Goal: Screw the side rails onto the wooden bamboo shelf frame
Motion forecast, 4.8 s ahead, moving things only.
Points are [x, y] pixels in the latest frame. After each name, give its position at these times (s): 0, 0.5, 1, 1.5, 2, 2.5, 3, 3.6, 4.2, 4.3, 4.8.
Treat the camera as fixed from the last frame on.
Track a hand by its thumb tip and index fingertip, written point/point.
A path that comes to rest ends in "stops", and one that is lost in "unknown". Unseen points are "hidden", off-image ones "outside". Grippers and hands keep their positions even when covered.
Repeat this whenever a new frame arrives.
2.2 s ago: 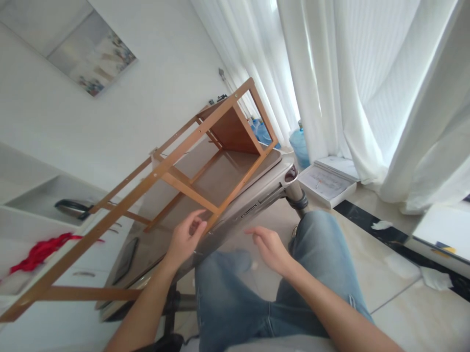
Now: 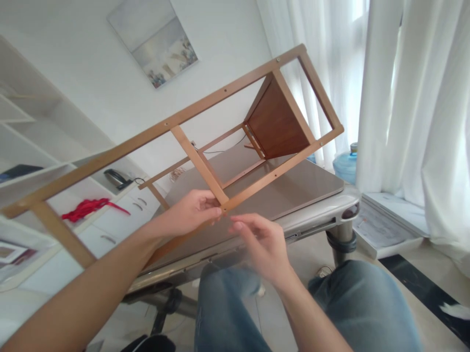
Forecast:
wooden bamboo shelf frame: [198, 163] [192, 155] stops
left hand: [224, 211]/[228, 214] [211, 199]/[222, 200] [210, 199]/[219, 201] [209, 199]/[212, 203] stops
right hand: [237, 223]/[231, 221] [228, 201]/[223, 198] [221, 200]/[217, 196] [216, 199]/[215, 198] [212, 199]/[206, 198] [212, 198]/[205, 198] [213, 199]/[208, 196] [214, 200]/[209, 200] [217, 204]/[213, 194] [228, 206]/[221, 193] [247, 222]/[236, 217]

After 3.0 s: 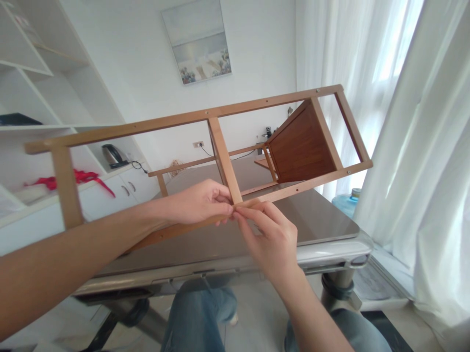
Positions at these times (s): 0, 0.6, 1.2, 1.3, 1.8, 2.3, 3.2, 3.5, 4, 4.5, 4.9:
small metal hex key: hidden hidden hidden hidden hidden hidden [244, 224] [242, 222] [240, 221] [236, 222] [233, 221]
right hand: [241, 214]/[235, 210] [242, 216]/[235, 214] [245, 221]/[243, 209] [258, 228]/[252, 210] [277, 251]/[262, 241] [268, 263]/[258, 267] [261, 241]/[257, 234] [257, 235]/[250, 230] [255, 233]/[248, 229] [248, 231]/[242, 238] [251, 236]/[244, 250]

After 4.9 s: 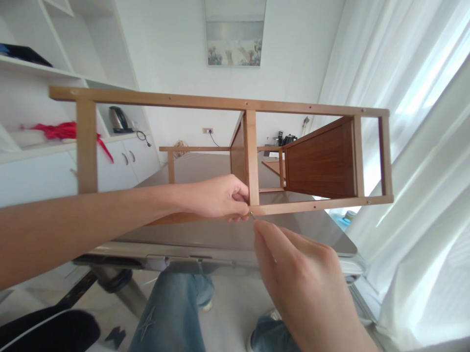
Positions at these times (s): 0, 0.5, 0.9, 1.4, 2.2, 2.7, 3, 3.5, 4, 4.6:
right hand: [272, 237]/[260, 250] [258, 236]/[250, 229] [264, 242]/[253, 227] [261, 234]/[256, 229] [258, 223]/[254, 224] [262, 226]/[258, 217] [266, 235]/[265, 219] [269, 232]/[266, 229] [261, 241]/[257, 233] [259, 243]/[258, 236]

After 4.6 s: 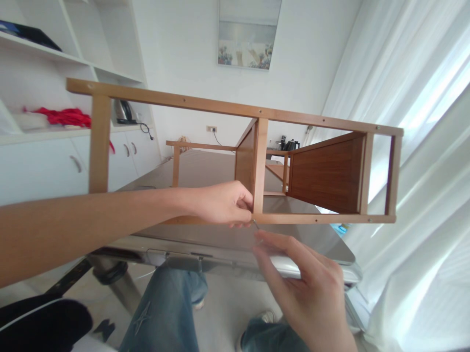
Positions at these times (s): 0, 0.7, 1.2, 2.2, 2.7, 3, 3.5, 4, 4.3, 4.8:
wooden bamboo shelf frame: [254, 165] [254, 166] [255, 166] [254, 167] [255, 166] [254, 167] [255, 167] [255, 168] [256, 171] [256, 176]
small metal hex key: [257, 227] [255, 227] [257, 230] [258, 230] [256, 228] [255, 229] [255, 229] [257, 232] [260, 240] [256, 244]
small metal screw: [253, 220] [252, 221] [253, 221] [252, 221] [252, 221] [252, 222] [251, 222] [253, 224] [255, 228] [253, 234]
left hand: [249, 222]/[256, 230] [247, 221]/[254, 231] [249, 222]/[257, 232] [248, 221]/[259, 231] [248, 222]/[259, 232] [248, 223]/[257, 231] [248, 223]/[257, 232] [249, 227]/[258, 233] [255, 230]/[262, 238] [255, 234]/[255, 243]
right hand: [262, 250]/[261, 242] [259, 238]/[257, 241] [263, 243]/[264, 231] [271, 242]/[267, 245] [263, 249]/[259, 244] [265, 256]/[256, 242] [263, 255]/[258, 243] [262, 251]/[263, 246] [264, 257]/[264, 257] [258, 258]/[257, 262]

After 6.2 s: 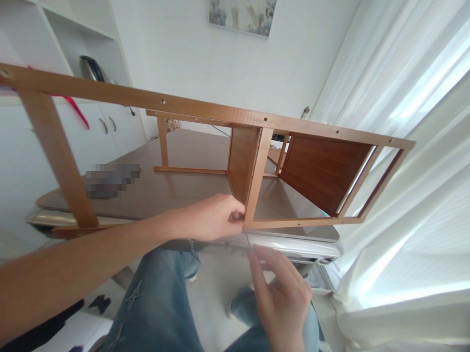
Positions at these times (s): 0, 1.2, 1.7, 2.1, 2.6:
right hand: [257, 255]/[253, 251] [251, 262]/[245, 251] [253, 266]/[245, 250] [251, 264]/[246, 249] [247, 259]/[247, 251]

